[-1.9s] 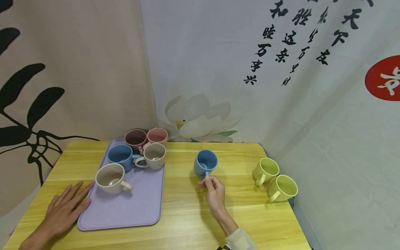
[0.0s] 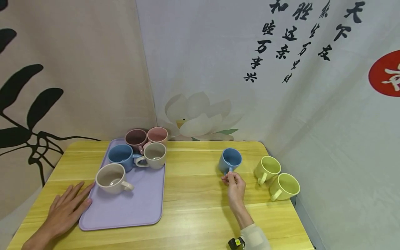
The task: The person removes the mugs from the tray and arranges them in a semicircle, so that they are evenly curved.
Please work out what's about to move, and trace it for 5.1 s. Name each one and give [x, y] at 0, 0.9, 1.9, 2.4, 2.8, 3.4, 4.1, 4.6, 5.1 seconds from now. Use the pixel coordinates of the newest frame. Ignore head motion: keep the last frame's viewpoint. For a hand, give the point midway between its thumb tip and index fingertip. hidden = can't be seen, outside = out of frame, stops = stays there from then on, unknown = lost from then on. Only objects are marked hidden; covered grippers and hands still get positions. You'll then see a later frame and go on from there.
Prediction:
blue mug: [231, 160] [245, 156] [251, 157] stops
right hand: [224, 173] [238, 168] [242, 168] [241, 168] [242, 168] [242, 169] [245, 172] [224, 171] [206, 169]

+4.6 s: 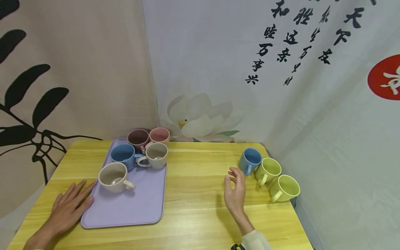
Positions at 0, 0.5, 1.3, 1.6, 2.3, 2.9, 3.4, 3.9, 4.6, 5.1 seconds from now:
beige mug: [114, 177] [114, 177] [114, 177] [114, 177] [114, 177] [114, 177] [114, 177] [114, 177] [114, 178] [119, 186]
right hand: [224, 172] [207, 169] [184, 169] [181, 169] [174, 165] [158, 169] [141, 177] [126, 185] [124, 189] [132, 197]

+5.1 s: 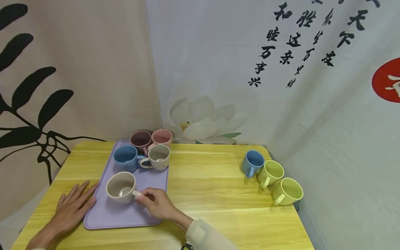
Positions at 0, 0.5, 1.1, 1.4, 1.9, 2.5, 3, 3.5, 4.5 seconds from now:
beige mug: [122, 187] [139, 183] [163, 178] [172, 176] [184, 169] [190, 166] [197, 161] [211, 157] [231, 153]
right hand: [134, 198] [151, 197] [172, 193] [180, 192] [189, 185] [194, 181] [199, 176] [211, 170] [229, 164]

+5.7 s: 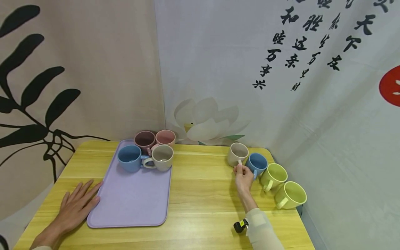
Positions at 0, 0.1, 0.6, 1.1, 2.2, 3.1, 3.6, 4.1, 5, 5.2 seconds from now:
right hand: [234, 165] [234, 165] [234, 165] [236, 165] [199, 167] [159, 175] [153, 174] [149, 171] [139, 168] [138, 168]

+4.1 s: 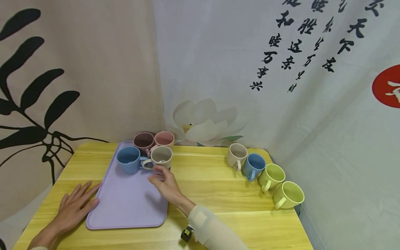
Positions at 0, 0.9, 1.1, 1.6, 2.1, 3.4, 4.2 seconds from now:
beige mug: [161, 158] [161, 159] [161, 159] [161, 159] [161, 159] [163, 167] [183, 165]
right hand: [148, 172] [138, 169] [137, 169] [140, 172] [149, 173] [165, 180] [185, 179]

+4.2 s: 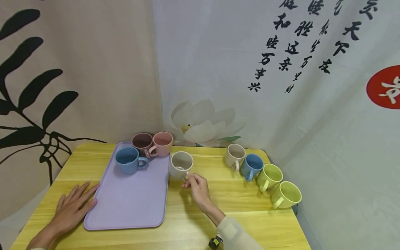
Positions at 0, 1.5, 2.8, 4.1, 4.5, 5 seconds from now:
beige mug: [181, 165] [204, 156] [216, 155] stops
right hand: [183, 179] [205, 168] [216, 166] [216, 165] [218, 167] [224, 168]

